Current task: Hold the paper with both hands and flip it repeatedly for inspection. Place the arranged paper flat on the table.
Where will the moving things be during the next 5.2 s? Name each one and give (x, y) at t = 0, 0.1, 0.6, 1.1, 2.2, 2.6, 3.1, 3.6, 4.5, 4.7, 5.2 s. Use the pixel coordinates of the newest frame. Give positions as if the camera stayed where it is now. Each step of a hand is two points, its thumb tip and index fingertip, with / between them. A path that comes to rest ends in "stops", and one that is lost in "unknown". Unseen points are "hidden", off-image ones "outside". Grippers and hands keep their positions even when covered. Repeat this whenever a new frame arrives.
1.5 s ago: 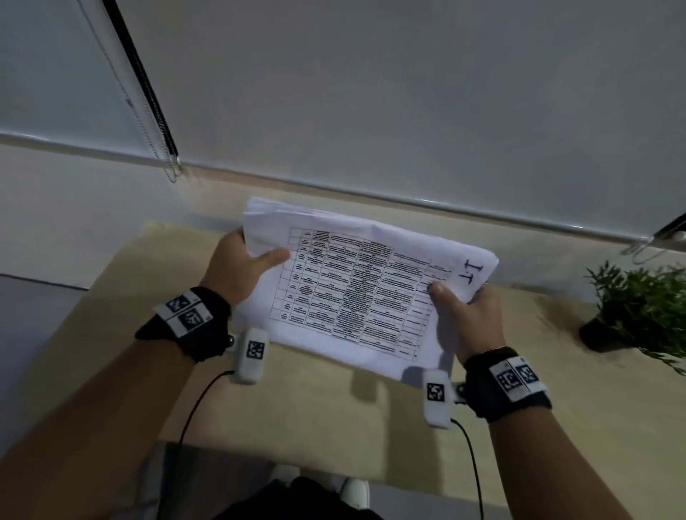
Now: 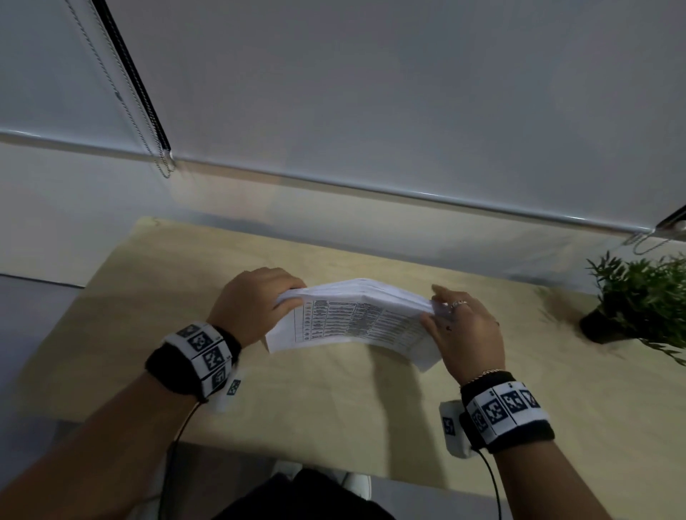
stack of printed white paper: (357, 318) (355, 321) (354, 328) (378, 274) (376, 291) (375, 290) (371, 297) (349, 268) (356, 302) (352, 305) (348, 331)
left hand: (304, 299)/(302, 289) (303, 293)/(298, 291) (299, 316)/(295, 297) (342, 258)/(330, 252) (318, 227)/(304, 203) (343, 262)/(315, 226) (336, 275)/(321, 254) (300, 244)/(296, 221) (298, 315)/(284, 297) (290, 311)/(283, 301) (280, 317)/(271, 309)
right hand: (423, 316)/(431, 293) (427, 317)/(430, 308) (424, 330)/(428, 324) (440, 278)/(521, 231) (424, 264)/(458, 239) (406, 289)/(423, 266) (400, 297)/(407, 294) (427, 280)/(482, 243) (418, 336)/(431, 323) (417, 334)/(419, 327) (421, 339)/(431, 328)

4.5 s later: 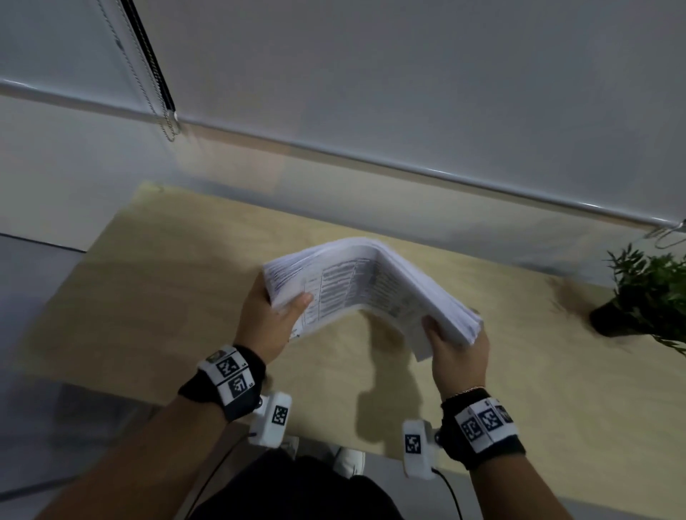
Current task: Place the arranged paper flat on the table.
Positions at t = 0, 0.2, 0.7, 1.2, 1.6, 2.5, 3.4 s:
stack of printed white paper: (368, 282) (363, 285) (356, 311) (353, 332) (380, 237) (344, 328) (258, 258)
left hand: (307, 293)/(293, 274) (300, 288)/(292, 277) (288, 293)/(278, 285) (284, 321)/(284, 318) (290, 263)/(274, 261) (267, 322)/(266, 317) (171, 270)/(180, 265)
right hand: (429, 320)/(443, 308) (428, 318)/(430, 311) (431, 323)/(442, 312) (431, 348)/(427, 346) (458, 300)/(459, 293) (426, 353)/(432, 335) (327, 293)/(336, 270)

